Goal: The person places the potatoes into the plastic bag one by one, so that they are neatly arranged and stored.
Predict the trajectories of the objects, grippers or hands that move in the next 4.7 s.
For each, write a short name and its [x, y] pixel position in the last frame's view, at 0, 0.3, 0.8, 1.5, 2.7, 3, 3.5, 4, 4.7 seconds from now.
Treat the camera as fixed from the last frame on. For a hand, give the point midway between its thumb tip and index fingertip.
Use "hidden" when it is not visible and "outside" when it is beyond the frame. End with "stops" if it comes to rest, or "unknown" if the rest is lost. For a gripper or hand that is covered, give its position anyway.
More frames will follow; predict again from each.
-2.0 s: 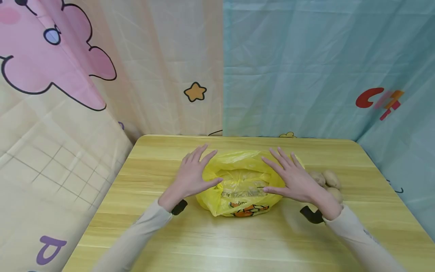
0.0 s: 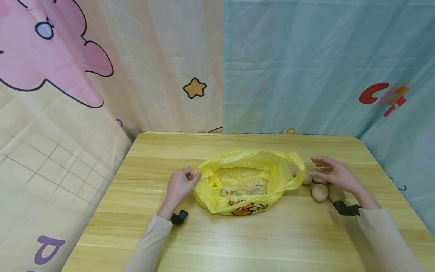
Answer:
right hand: [311, 167] [308, 171] [303, 176] [301, 179] [300, 180] [300, 179] [300, 179] [302, 176] [305, 171]

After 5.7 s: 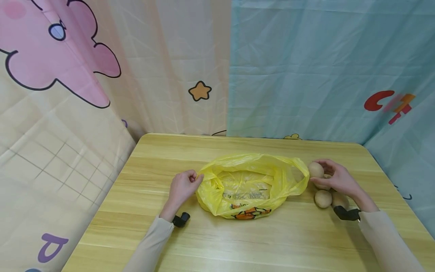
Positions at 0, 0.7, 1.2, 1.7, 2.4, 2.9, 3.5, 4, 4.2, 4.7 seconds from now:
round potato: [316, 171] [320, 165] [321, 162] [318, 160] [312, 159] [303, 160] [288, 163] [275, 165] [271, 166] [259, 169]
right hand: [313, 171] [318, 166] [319, 163] [317, 160] [311, 159] [301, 162] [286, 166] [273, 169] [268, 170] [255, 172]

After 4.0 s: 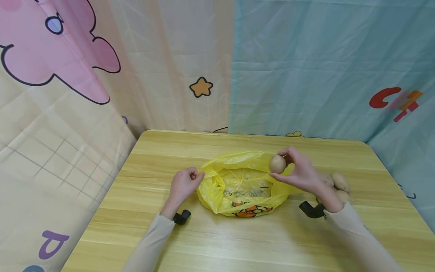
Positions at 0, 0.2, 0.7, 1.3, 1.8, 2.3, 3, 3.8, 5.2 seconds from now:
round potato: [277, 164] [273, 165] [261, 167] [250, 169] [246, 175] [243, 176] [239, 179] [237, 179] [235, 177]
right hand: [274, 168] [270, 169] [257, 170] [246, 172] [242, 177] [238, 180] [234, 182] [232, 181] [232, 178]

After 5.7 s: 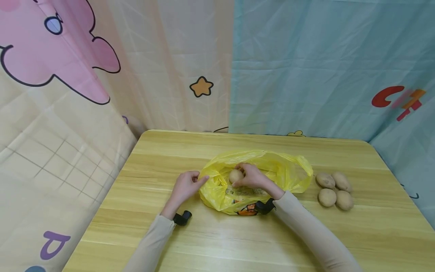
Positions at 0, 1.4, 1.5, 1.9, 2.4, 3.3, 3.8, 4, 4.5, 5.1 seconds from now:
right hand: [232, 178] [245, 177] [248, 176] [258, 168] [270, 163] [299, 156] [308, 155] [311, 158] [319, 165] [323, 169]

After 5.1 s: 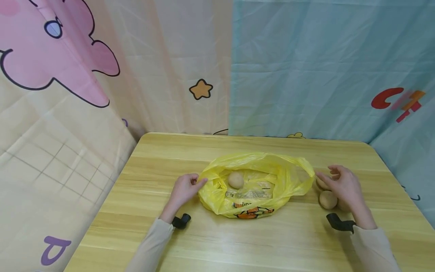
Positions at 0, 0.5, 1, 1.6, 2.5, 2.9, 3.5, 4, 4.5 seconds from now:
right hand: [324, 171] [323, 177] [322, 179] [322, 180] [321, 181] [321, 181] [321, 181] stops

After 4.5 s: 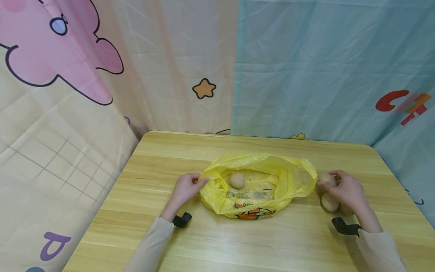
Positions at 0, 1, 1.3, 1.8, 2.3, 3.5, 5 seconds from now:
oval speckled potato: [327, 181] [332, 177] [332, 175] [334, 173] [335, 172] [333, 170] [318, 168]
right hand: [324, 180] [331, 174] [331, 172] [333, 170] [334, 169] [332, 168] [317, 168]

